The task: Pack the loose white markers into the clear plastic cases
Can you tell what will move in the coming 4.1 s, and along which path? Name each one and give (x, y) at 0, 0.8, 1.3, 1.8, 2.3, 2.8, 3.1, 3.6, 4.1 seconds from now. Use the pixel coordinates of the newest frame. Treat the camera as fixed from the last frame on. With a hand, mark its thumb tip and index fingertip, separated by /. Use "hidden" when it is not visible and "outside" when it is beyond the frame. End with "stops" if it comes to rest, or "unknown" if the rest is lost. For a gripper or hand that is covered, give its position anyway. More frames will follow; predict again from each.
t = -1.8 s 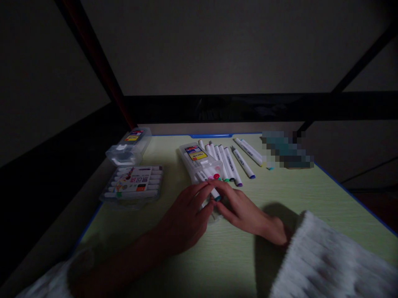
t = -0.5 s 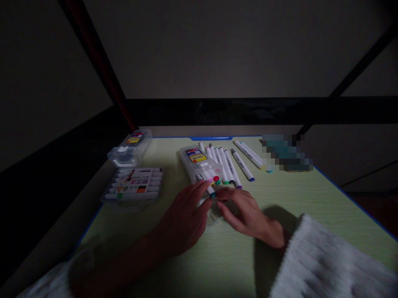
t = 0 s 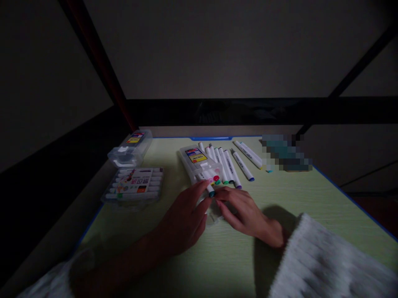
right hand: (219, 204)/(214, 205) (219, 204)/(208, 191) (218, 204)/(205, 190) (218, 202)/(206, 188) stops

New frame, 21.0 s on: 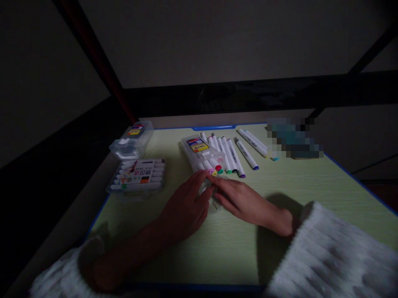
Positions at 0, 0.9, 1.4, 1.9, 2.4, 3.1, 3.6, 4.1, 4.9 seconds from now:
white marker with purple cap: (236, 157) (236, 157) (236, 157) (236, 157) (236, 157) (236, 157) (235, 149) (238, 150) (243, 152)
left hand: (204, 201)/(214, 189) (205, 206)/(215, 201) (209, 216)/(214, 214) (211, 214)/(212, 214) (210, 213)/(211, 214) (209, 214)/(208, 217) stops
right hand: (216, 195)/(203, 176) (221, 196)/(205, 187) (227, 192)/(216, 188) (241, 177)/(232, 178) (251, 167)/(250, 170) (259, 167)/(264, 173) (242, 172)/(236, 164) (238, 174)/(232, 170) (238, 176)/(232, 174)

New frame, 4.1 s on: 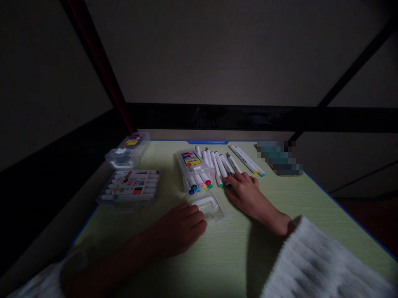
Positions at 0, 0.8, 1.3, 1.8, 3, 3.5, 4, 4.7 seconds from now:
white marker with black cap: (221, 167) (222, 171) (225, 171) (228, 170) (241, 184) (245, 190) (250, 199) (241, 196)
right hand: (229, 188)/(224, 184) (228, 190)/(224, 189) (226, 187)/(222, 188) (234, 184)/(225, 173) (243, 187)/(245, 187) unknown

